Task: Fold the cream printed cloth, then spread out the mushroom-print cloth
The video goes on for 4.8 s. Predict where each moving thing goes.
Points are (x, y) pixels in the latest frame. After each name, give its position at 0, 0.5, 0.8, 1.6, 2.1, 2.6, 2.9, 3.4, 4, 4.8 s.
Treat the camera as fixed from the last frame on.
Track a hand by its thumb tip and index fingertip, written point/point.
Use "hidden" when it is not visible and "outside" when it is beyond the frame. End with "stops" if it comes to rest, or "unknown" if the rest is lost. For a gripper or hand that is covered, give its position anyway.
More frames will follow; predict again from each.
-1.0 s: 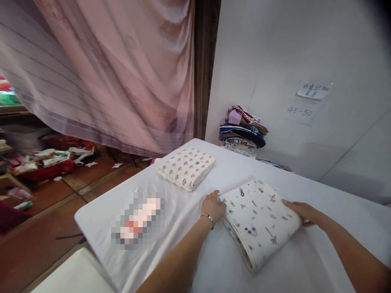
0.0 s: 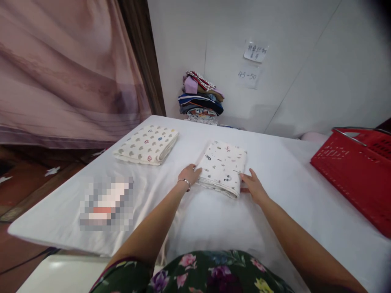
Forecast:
right hand: (242, 172)/(251, 168) (231, 191)/(237, 176) (236, 190)/(236, 176) (235, 191)/(231, 179) (236, 192)/(236, 177) (238, 194)/(241, 178) (238, 196)/(242, 181) (228, 188)/(230, 171) (220, 188)/(223, 177) (221, 152)/(226, 145)

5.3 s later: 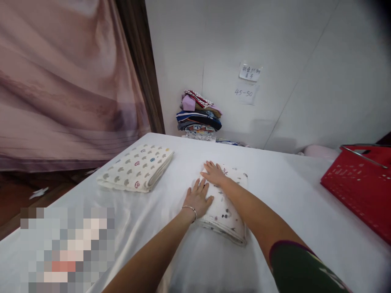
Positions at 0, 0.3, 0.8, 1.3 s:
cream printed cloth: (224, 201) (222, 198) (220, 195) (247, 199)
left hand: (212, 197)/(208, 184) (213, 197)/(209, 184) (202, 187)/(196, 186) (232, 213)/(227, 220)
right hand: (202, 172)/(204, 164) (239, 169)/(242, 164) (241, 183)/(243, 185) (257, 175)/(261, 172)

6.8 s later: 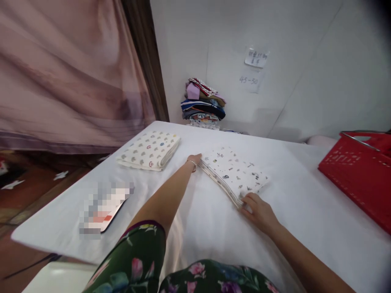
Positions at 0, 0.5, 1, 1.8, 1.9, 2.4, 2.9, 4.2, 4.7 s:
cream printed cloth: (233, 175) (233, 175) (232, 173) (226, 172) stops
left hand: (201, 155)/(199, 160) (204, 161)/(200, 163) (204, 158)/(199, 160) (216, 172)/(216, 163) (217, 174)/(216, 165) (215, 174)/(214, 164) (215, 174)/(215, 165) (238, 205)/(242, 194) (238, 208)/(244, 196)
right hand: (242, 207)/(241, 204) (244, 206)/(243, 207) (240, 206)/(241, 206) (265, 185)/(265, 182) (264, 182)/(265, 179) (259, 174)/(258, 166) (261, 173)/(256, 171) (264, 178)/(260, 171) (247, 177)/(251, 167)

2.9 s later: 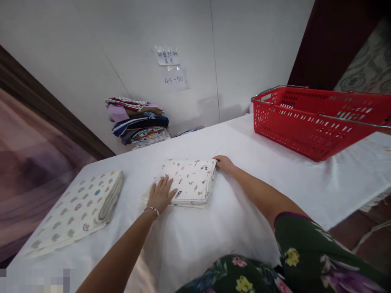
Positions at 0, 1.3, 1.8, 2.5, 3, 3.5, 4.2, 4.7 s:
cream printed cloth: (185, 181) (183, 182) (180, 184) (182, 187) (187, 187) (188, 189) (190, 186) (187, 188)
left hand: (174, 190)/(172, 180) (202, 208)/(203, 195) (204, 211)/(205, 196) (191, 207)/(195, 197) (172, 176)/(164, 170) (171, 176)/(164, 170) (161, 178)/(158, 185) (160, 190)/(159, 195)
right hand: (215, 163)/(211, 163) (220, 166)/(215, 161) (202, 175)/(204, 163) (189, 186)/(192, 173) (189, 186)/(192, 173) (165, 172)/(168, 162) (202, 165)/(207, 160) (199, 162)/(203, 153)

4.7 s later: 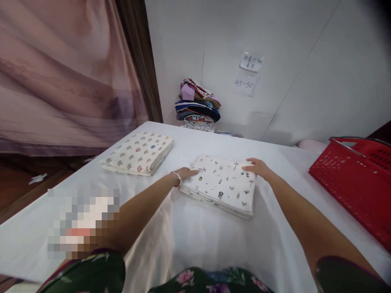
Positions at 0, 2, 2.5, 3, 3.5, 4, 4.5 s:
cream printed cloth: (220, 185) (222, 186) (229, 190) (215, 193) (214, 192) (213, 192) (215, 195)
left hand: (200, 172)/(194, 176) (196, 172)/(197, 173) (208, 155)/(206, 154) (183, 184)/(178, 181) (224, 221)/(235, 206) (225, 208)/(230, 192) (232, 224)/(235, 204)
right hand: (242, 169)/(246, 162) (249, 196)/(257, 191) (252, 204)/(247, 207) (247, 220)/(247, 210) (251, 223)/(249, 211) (245, 227)/(242, 226) (247, 223)/(241, 220)

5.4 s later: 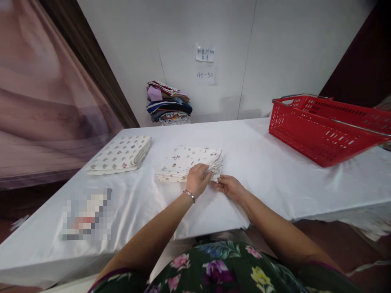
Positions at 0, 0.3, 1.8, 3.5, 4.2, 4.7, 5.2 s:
cream printed cloth: (190, 164) (191, 164) (192, 168) (196, 172) (195, 160) (195, 158) (194, 156)
left hand: (210, 173)/(210, 169) (213, 181)/(215, 177) (165, 173)/(164, 171) (181, 148)/(178, 151) (174, 143)/(173, 145) (168, 160)/(167, 160) (173, 159)/(172, 164)
right hand: (217, 179)/(216, 178) (219, 180)/(215, 179) (206, 170)/(206, 159) (209, 152)/(213, 148) (202, 144)/(205, 143) (213, 151)/(216, 146) (214, 152)/(219, 152)

